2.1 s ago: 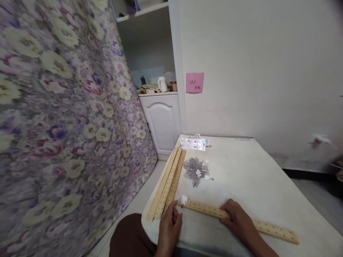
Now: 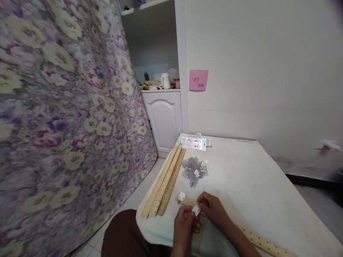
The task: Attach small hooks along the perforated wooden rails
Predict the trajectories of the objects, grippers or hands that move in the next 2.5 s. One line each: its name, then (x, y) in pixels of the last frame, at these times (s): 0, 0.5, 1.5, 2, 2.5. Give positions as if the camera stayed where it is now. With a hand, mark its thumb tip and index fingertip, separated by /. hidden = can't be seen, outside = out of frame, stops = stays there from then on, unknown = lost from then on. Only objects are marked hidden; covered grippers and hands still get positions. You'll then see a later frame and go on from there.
left hand: (195, 210)/(192, 211) (197, 214)/(191, 207) (194, 226)/(196, 209) stops
right hand: (202, 205)/(199, 204) (198, 200)/(195, 199) (199, 200)/(195, 199) (199, 200)/(195, 199) (195, 202)/(194, 200)

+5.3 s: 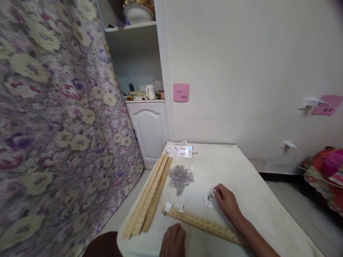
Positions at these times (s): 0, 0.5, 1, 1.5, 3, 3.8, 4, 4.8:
small white hook: (181, 210) (181, 210) (181, 210) (181, 210) (182, 217) stops
small white hook: (213, 193) (217, 192) (200, 226) (202, 221) hidden hidden hidden hidden
right hand: (214, 192)/(214, 195) (219, 190)/(218, 191) (200, 221)/(200, 219) (203, 216)/(202, 215) (186, 212)/(182, 208) (185, 213)/(183, 209) (184, 213)/(183, 209) (185, 210)/(183, 206)

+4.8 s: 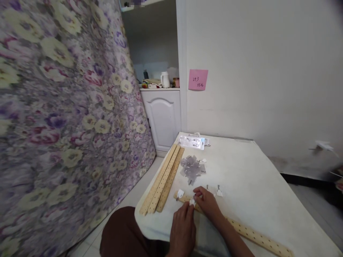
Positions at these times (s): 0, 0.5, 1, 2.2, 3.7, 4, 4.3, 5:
small white hook: (192, 202) (193, 199) (192, 202) (198, 212) (192, 202) stops
left hand: (188, 221)/(193, 206) (189, 221)/(193, 209) (190, 221)/(194, 209) (197, 212)/(194, 211) (188, 216)/(191, 206) (189, 213)/(192, 206) stops
right hand: (197, 197)/(194, 192) (213, 194)/(210, 192) (197, 206)/(194, 205) (199, 206)/(197, 208) (196, 198)/(192, 198) stops

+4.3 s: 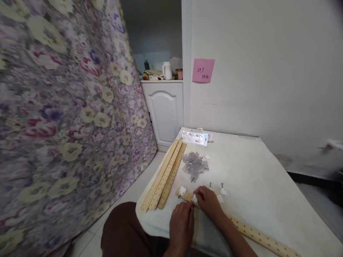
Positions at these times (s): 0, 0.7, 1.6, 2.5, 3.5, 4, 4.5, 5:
small white hook: (220, 198) (220, 198) (220, 198) hidden (223, 199) (225, 202) (217, 209) (213, 207)
left hand: (191, 211)/(194, 204) (192, 210)/(194, 203) (193, 209)/(195, 202) (191, 210)/(192, 203) (193, 218)/(194, 215) (208, 232)/(211, 231) (208, 229)/(212, 225) (208, 228)/(211, 213)
right hand: (199, 195)/(195, 195) (200, 195)/(195, 195) (197, 198)/(195, 196) (200, 194)/(196, 191) (226, 202)/(223, 199) (225, 200)/(221, 200) (218, 207)/(213, 204) (215, 203)/(212, 202)

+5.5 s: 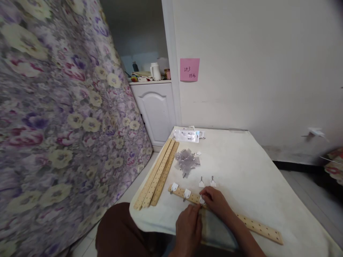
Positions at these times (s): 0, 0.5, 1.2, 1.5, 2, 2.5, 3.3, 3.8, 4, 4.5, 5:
left hand: (199, 216)/(202, 206) (198, 217)/(201, 206) (197, 216)/(201, 206) (197, 216)/(201, 205) (199, 210)/(202, 202) (199, 209)/(201, 201) (199, 209)/(201, 201) (199, 209)/(201, 202) (198, 209)/(201, 203) (197, 209)/(200, 201) (195, 210)/(199, 206)
right hand: (204, 196)/(201, 197) (204, 195)/(201, 197) (203, 195)/(200, 197) (203, 195)/(201, 197) (203, 195)/(200, 196) (203, 194)/(200, 196) (204, 202)/(200, 196) (204, 202)/(200, 197) (204, 202)/(200, 196) (205, 202)/(200, 194) (210, 190)/(206, 188)

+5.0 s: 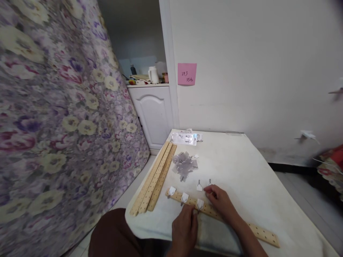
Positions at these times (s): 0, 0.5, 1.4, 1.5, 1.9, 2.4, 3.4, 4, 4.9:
small white hook: (199, 186) (198, 185) (228, 204) (226, 206) (218, 208) stops
left hand: (193, 215)/(197, 210) (193, 216)/(198, 210) (211, 235)/(216, 232) (216, 238)/(222, 236) (216, 235)/(222, 231) (214, 235)/(217, 218) (214, 233)/(217, 213) stops
right hand: (208, 193)/(204, 191) (201, 190)/(201, 185) (229, 204)/(225, 202) (227, 205)/(223, 203) (219, 206)/(217, 206) (219, 205)/(214, 204) (219, 205)/(215, 205) (220, 205)/(215, 206) (222, 210)/(217, 208)

